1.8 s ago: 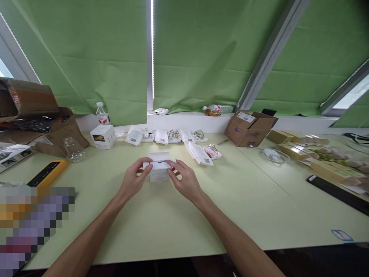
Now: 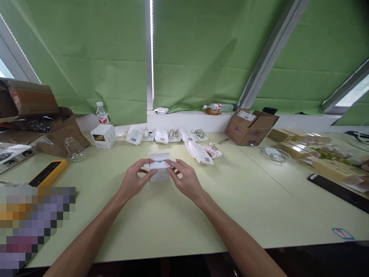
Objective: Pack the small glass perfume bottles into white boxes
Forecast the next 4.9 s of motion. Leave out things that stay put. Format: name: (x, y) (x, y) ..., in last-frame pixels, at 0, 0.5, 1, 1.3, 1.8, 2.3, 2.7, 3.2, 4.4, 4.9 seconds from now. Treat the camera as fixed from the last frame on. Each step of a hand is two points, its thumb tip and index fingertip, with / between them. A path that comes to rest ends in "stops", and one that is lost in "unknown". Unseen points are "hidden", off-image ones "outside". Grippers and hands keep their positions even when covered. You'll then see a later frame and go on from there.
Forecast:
left hand: (155, 170)/(155, 163) (155, 170)/(154, 162) (154, 170)/(147, 158) (154, 170)/(150, 159) (154, 170)/(157, 162) stops
right hand: (171, 170)/(166, 161) (171, 169)/(166, 161) (171, 170)/(168, 157) (172, 169)/(172, 156) (171, 170)/(171, 155) (171, 170)/(171, 154) (169, 172)/(164, 159) stops

